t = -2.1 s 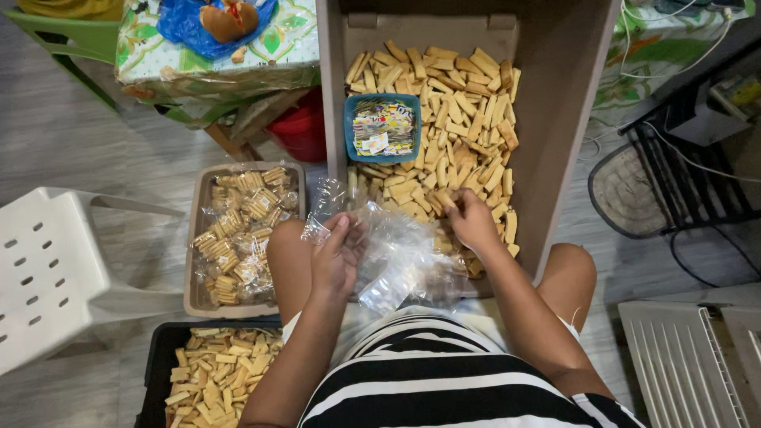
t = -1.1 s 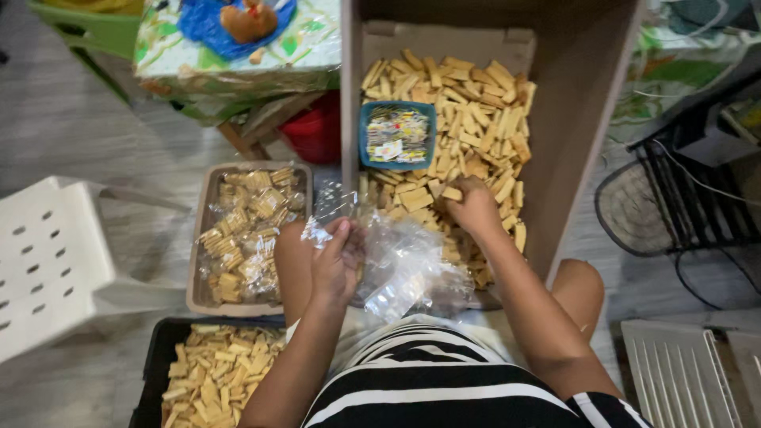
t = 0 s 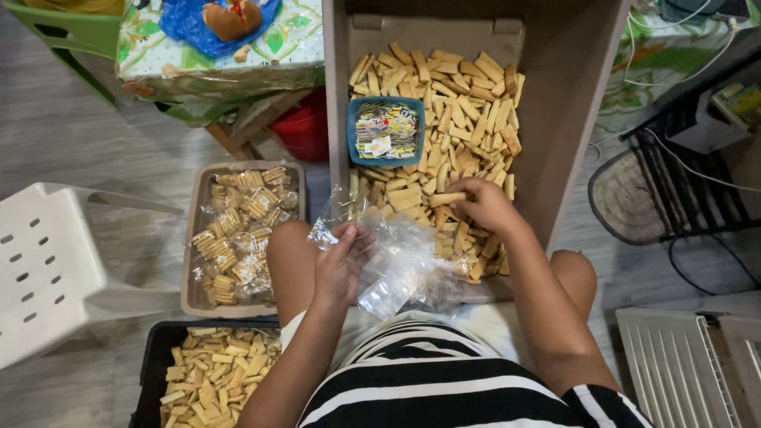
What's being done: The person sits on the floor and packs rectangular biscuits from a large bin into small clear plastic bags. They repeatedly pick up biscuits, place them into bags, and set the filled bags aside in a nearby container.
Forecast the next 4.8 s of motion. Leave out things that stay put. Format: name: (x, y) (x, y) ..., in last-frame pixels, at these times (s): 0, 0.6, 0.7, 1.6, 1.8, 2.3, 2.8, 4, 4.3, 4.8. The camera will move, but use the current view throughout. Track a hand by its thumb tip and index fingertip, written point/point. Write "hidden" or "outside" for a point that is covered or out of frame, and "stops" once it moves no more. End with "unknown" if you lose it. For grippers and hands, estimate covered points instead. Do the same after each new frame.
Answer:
small clear plastic bag: (341, 220) (341, 201) (359, 201) (368, 204) (379, 206) (388, 208) (399, 211) (431, 224) (405, 211) (380, 207)
pair of rectangular biscuits: (448, 199) (444, 204) (427, 225) (444, 209) (432, 217) (421, 223) (417, 225) (417, 223) (379, 214) (366, 225)
left hand: (350, 233)/(350, 226) (345, 212)/(346, 207) (362, 212)/(362, 206) (375, 210)/(375, 201) (381, 213)/(382, 204) (396, 219)/(389, 198) (409, 228)/(401, 200) (407, 216)/(414, 204) (371, 211)/(374, 203) (342, 224)/(342, 219)
right hand: (459, 204)/(453, 189) (445, 220)/(447, 201) (432, 239)/(432, 215) (446, 225)/(451, 222) (438, 232)/(439, 231) (431, 240)/(428, 236) (419, 244)/(426, 226) (431, 245)/(436, 225) (441, 241)/(454, 227) (487, 162)/(495, 149)

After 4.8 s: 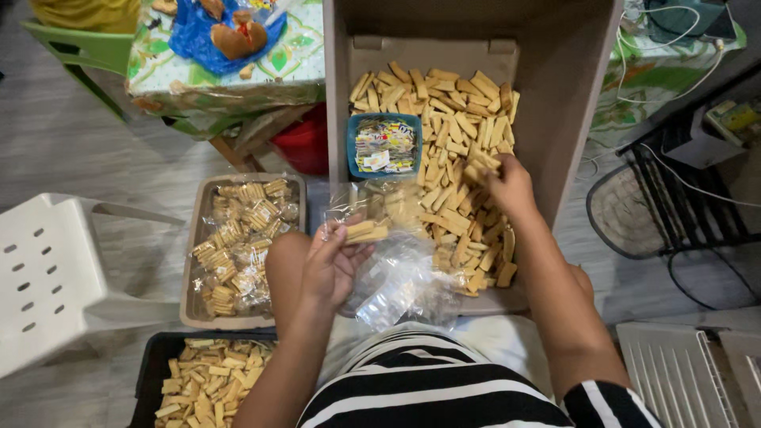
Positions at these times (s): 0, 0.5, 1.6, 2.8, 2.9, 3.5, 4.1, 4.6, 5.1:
small clear plastic bag: (378, 214) (384, 226) (380, 233) (379, 233) (379, 232) (408, 236) (417, 246) (408, 235) (384, 240)
pair of rectangular biscuits: (365, 232) (369, 243) (366, 250) (365, 250) (365, 249) (391, 248) (398, 255) (389, 250) (363, 254)
pair of rectangular biscuits: (482, 166) (455, 213) (457, 215) (454, 222) (452, 223) (441, 246) (401, 240) (385, 236) (360, 240)
left hand: (341, 230)/(341, 226) (346, 236)/(346, 233) (344, 243)/(344, 237) (342, 242)/(343, 237) (341, 241)/(342, 236) (370, 239)/(376, 226) (398, 242)/(401, 229) (372, 236)/(375, 227) (343, 233)/(348, 226)
right hand: (483, 172)/(490, 160) (466, 226)/(459, 210) (451, 222)/(449, 226) (458, 229)/(459, 214) (457, 231)/(460, 217) (439, 259)/(452, 245) (426, 270)/(431, 231) (478, 237)/(474, 221) (466, 235)/(464, 224)

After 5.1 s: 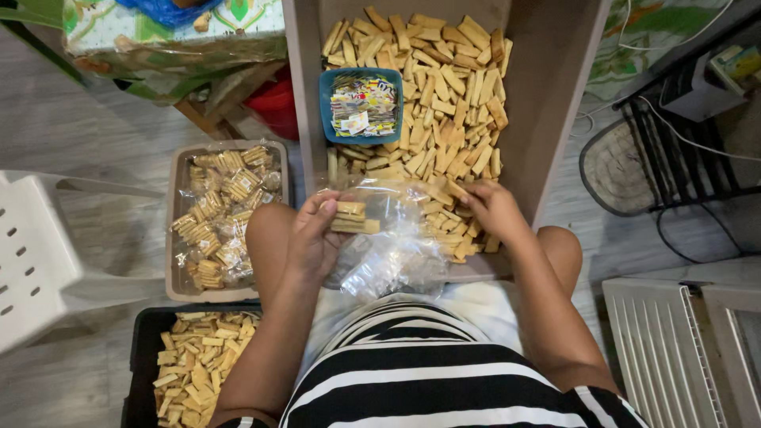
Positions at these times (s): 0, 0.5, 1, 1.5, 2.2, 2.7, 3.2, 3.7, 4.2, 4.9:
small clear plastic bag: (373, 209) (362, 207) (369, 209) (378, 206) (409, 213) (429, 214) (437, 217) (434, 214) (434, 213) (414, 198)
pair of rectangular biscuits: (352, 225) (336, 224) (344, 226) (361, 223) (404, 237) (420, 234) (423, 234) (415, 234) (410, 230) (390, 218)
pair of rectangular biscuits: (348, 210) (330, 210) (339, 210) (356, 207) (393, 218) (416, 221) (420, 220) (410, 221) (410, 218) (389, 207)
small bunch of rectangular biscuits: (457, 190) (424, 182) (428, 184) (433, 200) (402, 201) (413, 202) (430, 201) (406, 194) (405, 194) (379, 181)
left hand: (329, 204)/(334, 196) (309, 206)/(312, 198) (318, 205)/(324, 197) (335, 200)/(341, 193) (397, 211)/(400, 192) (410, 214)/(416, 196) (397, 195)/(411, 179) (409, 201)/(417, 187) (409, 203)/(416, 186) (377, 186)/(387, 170)
right hand: (461, 200)/(458, 187) (430, 189)/(425, 178) (434, 192)/(423, 180) (453, 218)/(461, 201) (430, 226)/(436, 224) (439, 217)/(443, 204) (460, 221)/(464, 215) (457, 239)/(457, 223) (481, 228)/(477, 220) (521, 201)/(528, 181)

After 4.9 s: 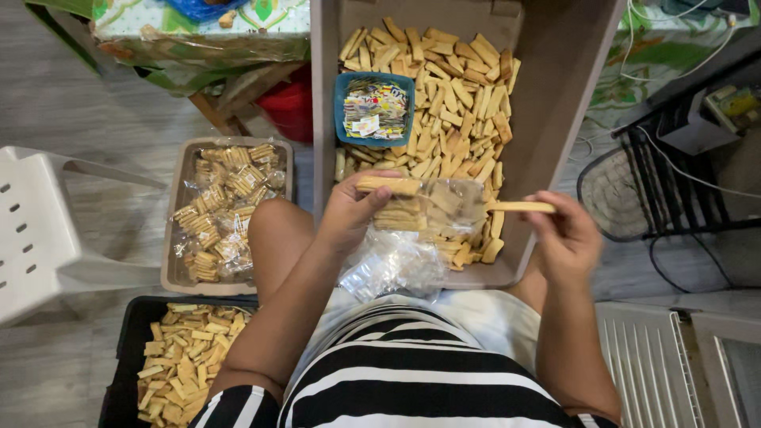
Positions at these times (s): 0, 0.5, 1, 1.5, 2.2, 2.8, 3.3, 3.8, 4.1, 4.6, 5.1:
small clear plastic bag: (422, 206) (432, 215) (442, 224) (437, 216) (367, 199) (398, 205) (411, 213) (414, 217) (423, 231) (416, 225) (318, 192)
pair of rectangular biscuits: (397, 222) (413, 233) (427, 244) (424, 237) (356, 223) (386, 227) (398, 235) (398, 241) (405, 255) (397, 248) (322, 217)
pair of rectangular biscuits: (397, 212) (411, 221) (428, 232) (426, 225) (354, 211) (382, 214) (399, 224) (399, 229) (407, 244) (398, 236) (314, 206)
small bunch of rectangular biscuits: (390, 187) (408, 189) (426, 201) (426, 203) (346, 190) (377, 191) (397, 203) (400, 210) (409, 225) (398, 218) (302, 192)
long rectangular biscuit: (521, 207) (467, 214) (454, 207) (429, 191) (342, 178) (374, 179) (397, 191) (403, 196) (411, 211) (397, 202) (290, 181)
long rectangular biscuit: hidden hidden hidden hidden (438, 197) (454, 206) (432, 217) (415, 217) (410, 222) (397, 211) (297, 188)
left hand: (388, 191)/(398, 177) (408, 192)/(421, 185) (430, 206)/(440, 202) (427, 208)/(429, 173) (347, 190)/(336, 161) (374, 196)/(364, 160) (397, 207)/(387, 166) (406, 219)/(405, 176) (415, 238)/(419, 196) (395, 221)/(393, 191) (295, 195)/(290, 179)
right hand: (522, 217)/(530, 199) (481, 230)/(493, 219) (458, 223)/(466, 209) (457, 212)/(470, 205) (441, 221)/(432, 209) (476, 222)/(486, 207) (452, 226)/(454, 222) (439, 236)/(439, 229) (442, 230)/(459, 203) (441, 253)/(440, 240) (395, 139)/(389, 122)

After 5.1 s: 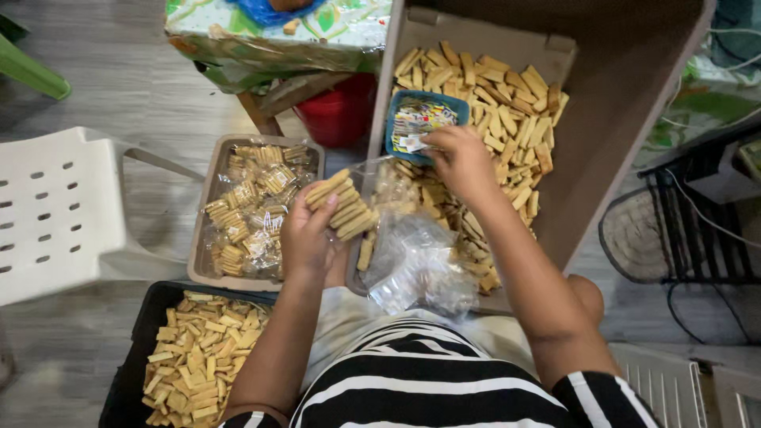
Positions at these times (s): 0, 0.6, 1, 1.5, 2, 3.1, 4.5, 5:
small clear plastic bag: (354, 200) (351, 197) (386, 204) (407, 216) (430, 227) (237, 181) hidden hidden
small clear plastic bag: hidden hidden hidden hidden hidden (418, 253) (436, 258) (435, 247)
pair of rectangular biscuits: (356, 225) (352, 223) (383, 227) (399, 240) (427, 251) hidden hidden hidden
pair of rectangular biscuits: (348, 213) (345, 211) (375, 215) (394, 228) (424, 239) hidden hidden hidden
small bunch of rectangular biscuits: (339, 199) (335, 197) (367, 201) (388, 211) (417, 220) hidden hidden hidden
long rectangular biscuit: (328, 187) (325, 185) (358, 188) (381, 196) (412, 206) hidden hidden hidden
long rectangular biscuit: (334, 194) (330, 191) (363, 195) (384, 203) (415, 214) hidden hidden hidden
small white paper label: (415, 141) (429, 165) (440, 182) (456, 229) (424, 232) hidden hidden hidden
left hand: (333, 201)/(329, 185) (327, 195)/(322, 181) (359, 200)/(353, 183) (382, 209)/(379, 191) (404, 217)/(406, 200) (226, 179)/(208, 168) (448, 258)/(440, 256) (448, 282)/(452, 274)
right hand: (432, 156)/(429, 139) (414, 126)/(413, 124) (456, 185)/(457, 179) (471, 231)/(475, 220) (457, 247)/(449, 236) (447, 272)/(452, 247) (461, 247)/(475, 244) (431, 258)/(441, 221)

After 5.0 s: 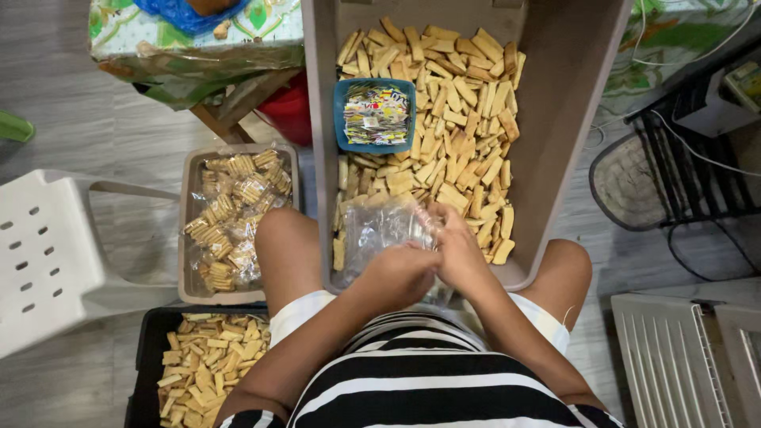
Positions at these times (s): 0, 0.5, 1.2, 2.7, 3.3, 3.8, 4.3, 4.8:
small clear plastic bag: (419, 231) (367, 212) (364, 215) (379, 198) (423, 212) (432, 211) (392, 198) (387, 215)
pair of rectangular biscuits: hidden (455, 173) (465, 204) (415, 219) (406, 211) (414, 217) (371, 206) (365, 218)
left hand: (430, 266)/(433, 258) (364, 212)/(367, 209) (360, 222)/(362, 217) (396, 221)/(392, 201) (440, 246)/(443, 225) (399, 207)/(408, 190) (360, 200)/(364, 195) (347, 204)/(358, 201)
right hand: (412, 244)/(417, 205) (452, 169)/(456, 158) (473, 210)/(474, 195) (424, 235)/(433, 222) (421, 230)/(426, 205) (421, 240)/(426, 212) (466, 203)/(464, 192) (467, 195)/(468, 188)

